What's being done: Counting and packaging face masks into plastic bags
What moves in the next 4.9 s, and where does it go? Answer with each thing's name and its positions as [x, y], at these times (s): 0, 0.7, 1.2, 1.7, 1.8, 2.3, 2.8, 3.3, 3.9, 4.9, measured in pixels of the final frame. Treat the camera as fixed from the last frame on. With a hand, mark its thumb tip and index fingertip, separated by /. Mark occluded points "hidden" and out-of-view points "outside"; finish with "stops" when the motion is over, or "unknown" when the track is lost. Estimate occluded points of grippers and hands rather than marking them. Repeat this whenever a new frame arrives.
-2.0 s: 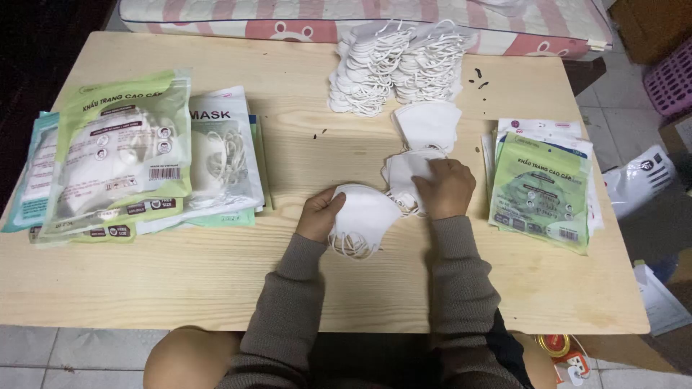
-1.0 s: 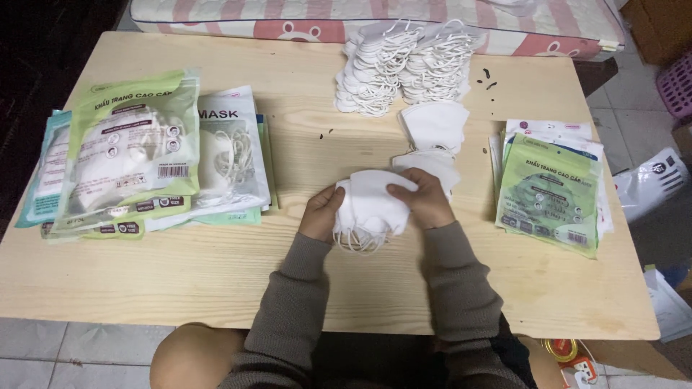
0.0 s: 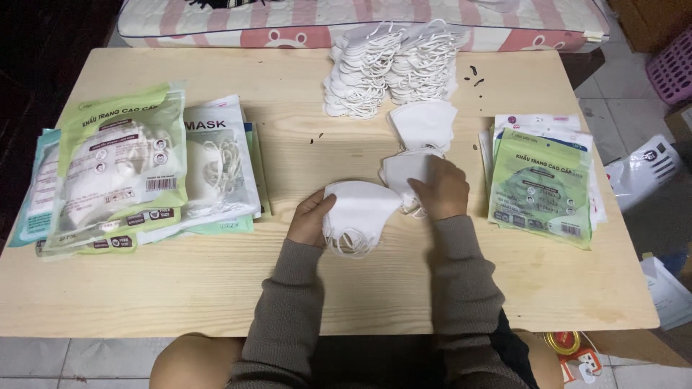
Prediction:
white face mask: [407, 175] [416, 172] [389, 198] hidden hidden hidden hidden hidden hidden hidden
white face mask: hidden hidden [420, 166] [420, 166] [420, 166] [407, 173] [405, 176] hidden hidden hidden
white face mask: hidden hidden hidden hidden hidden hidden hidden [406, 176] [406, 176] [409, 189]
left hand: [335, 196]/[337, 184] [336, 196]/[338, 187] [334, 194]/[338, 184] [340, 191]/[343, 181] [337, 191]/[340, 180] [330, 192]/[332, 182] [332, 195]/[340, 181] [330, 195]/[334, 190] [331, 198]/[333, 199] [329, 196]/[332, 199]
right hand: [411, 180]/[430, 157] [436, 162]/[447, 156] [395, 179]/[402, 172] [370, 186]/[377, 183] [372, 186]/[377, 182] [413, 182]/[437, 155] [422, 161]/[425, 157] [408, 171]/[410, 169] [409, 194]/[429, 172] [413, 192]/[422, 178]

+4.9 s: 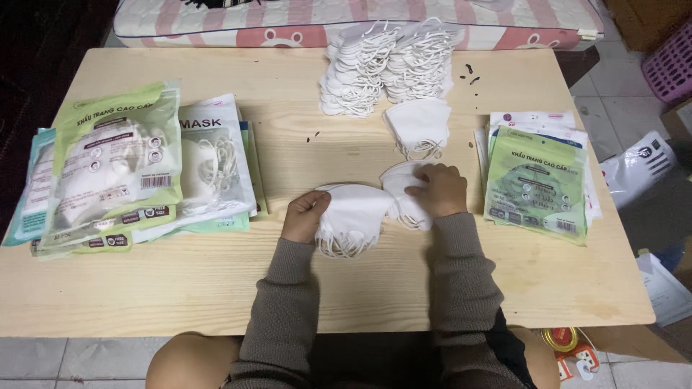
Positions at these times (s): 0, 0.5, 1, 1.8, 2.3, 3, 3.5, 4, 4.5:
white face mask: [404, 186] [412, 187] [368, 214] hidden hidden hidden hidden hidden hidden
white face mask: hidden hidden [424, 177] [406, 185] [420, 176] hidden hidden hidden hidden
white face mask: hidden hidden hidden hidden hidden [399, 184] [399, 184] [404, 185] [414, 174]
left hand: [326, 194]/[329, 196] [327, 193]/[332, 195] [338, 195]/[344, 197] [336, 199]/[339, 196] [333, 197]/[335, 194] [338, 197]/[339, 193] [332, 197]/[334, 193] stops
right hand: [410, 189]/[418, 175] [431, 167]/[436, 160] [377, 194]/[379, 189] [414, 189]/[422, 167] [447, 158]/[455, 153] [399, 173]/[400, 171] [415, 183]/[428, 162] [416, 182]/[421, 166] [438, 160]/[445, 158]

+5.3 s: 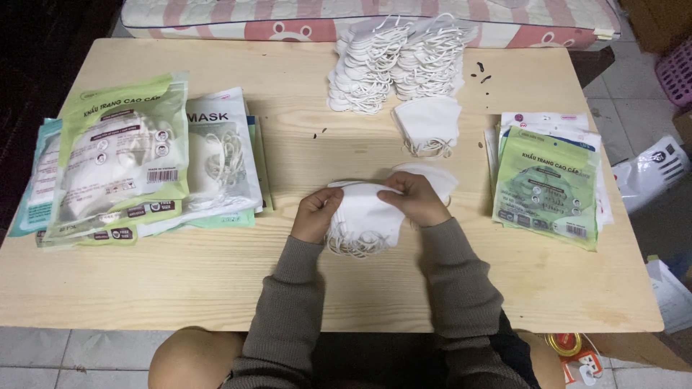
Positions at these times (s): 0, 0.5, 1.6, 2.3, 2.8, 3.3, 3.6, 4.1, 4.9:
stack of white face masks: [362, 218] [358, 213] [355, 219] [366, 211] [363, 209] [360, 207] [357, 214] [348, 208] [358, 187]
white face mask: [430, 178] [413, 185] [390, 202] hidden hidden hidden hidden hidden hidden
white face mask: hidden hidden hidden [414, 182] [417, 187] [428, 186] [371, 208] hidden hidden
left hand: [338, 192]/[342, 191] [329, 192]/[330, 188] [335, 191]/[336, 187] [346, 199]/[331, 163] [344, 197]/[349, 189] [338, 196]/[344, 186] [351, 195]/[349, 190] [333, 190]/[326, 176] [292, 185]/[325, 161]
right hand: [378, 193]/[384, 188] [421, 178]/[428, 159] [401, 183]/[403, 174] [421, 179]/[430, 170] [435, 175]/[442, 170] [436, 161]/[440, 153] [378, 188]/[378, 178] [368, 199]/[351, 175] [361, 201]/[364, 179]

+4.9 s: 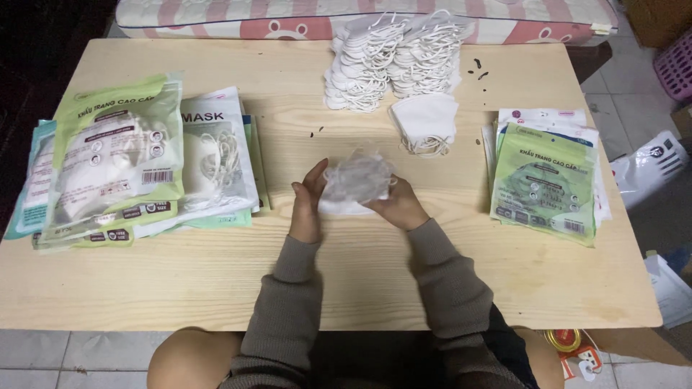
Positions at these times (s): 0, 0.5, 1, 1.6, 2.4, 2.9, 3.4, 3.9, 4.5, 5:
stack of white face masks: [356, 185] [354, 188] [354, 191] [356, 197] [351, 206] [347, 199] [333, 211] [337, 211] stops
left hand: [289, 184]/[322, 160] [306, 188]/[325, 159] [310, 191]/[325, 165] [316, 186]/[330, 166] [350, 200]/[345, 187] [312, 171]/[328, 158] [303, 171]/[318, 178] [306, 170]/[332, 181] stops
right hand: [359, 199]/[362, 177] [353, 198]/[356, 175] [351, 196]/[361, 171] [355, 203]/[362, 170] [356, 206]/[374, 159] [361, 198]/[364, 168] [339, 227]/[339, 184] [359, 206]/[356, 165] [346, 214]/[345, 193] [355, 195]/[343, 187]

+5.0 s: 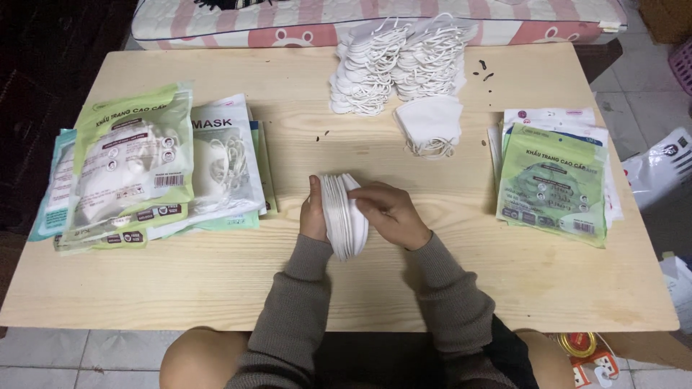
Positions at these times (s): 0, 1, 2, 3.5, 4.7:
right hand: [359, 198]/[348, 191] [350, 210]/[347, 189] stops

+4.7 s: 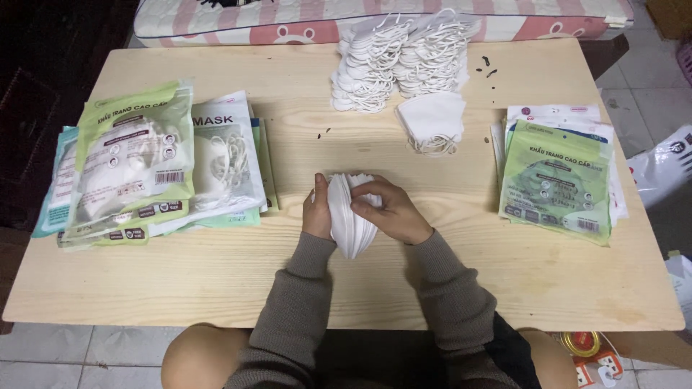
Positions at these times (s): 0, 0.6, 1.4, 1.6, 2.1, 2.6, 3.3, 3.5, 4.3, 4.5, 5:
stack of white face masks: [353, 213] [352, 212] [355, 209] [376, 173] [360, 172] [366, 182] [362, 184] [362, 183] [328, 174] [339, 178] [361, 189]
white face mask: hidden hidden hidden hidden [372, 210] [372, 210] [372, 210] [372, 210] [385, 170] [388, 157] [393, 156]
left hand: [320, 171]/[337, 183] [319, 169]/[339, 183] [326, 172]/[322, 183] [317, 179]/[313, 167] [354, 193]/[350, 176] [370, 199]/[350, 159] [362, 200]/[336, 164] [362, 202]/[344, 165] [336, 184]/[334, 175] [348, 193]/[333, 177] [363, 205]/[353, 178]
right hand: [352, 206]/[349, 193] [357, 198]/[347, 184] [358, 208]/[370, 154] [409, 169]/[433, 132] [377, 183]/[389, 165] [375, 203]/[388, 149] [366, 197]/[379, 163] [367, 199]/[375, 172] [372, 199]/[371, 182] [405, 172]/[397, 155] [389, 164]/[373, 155]

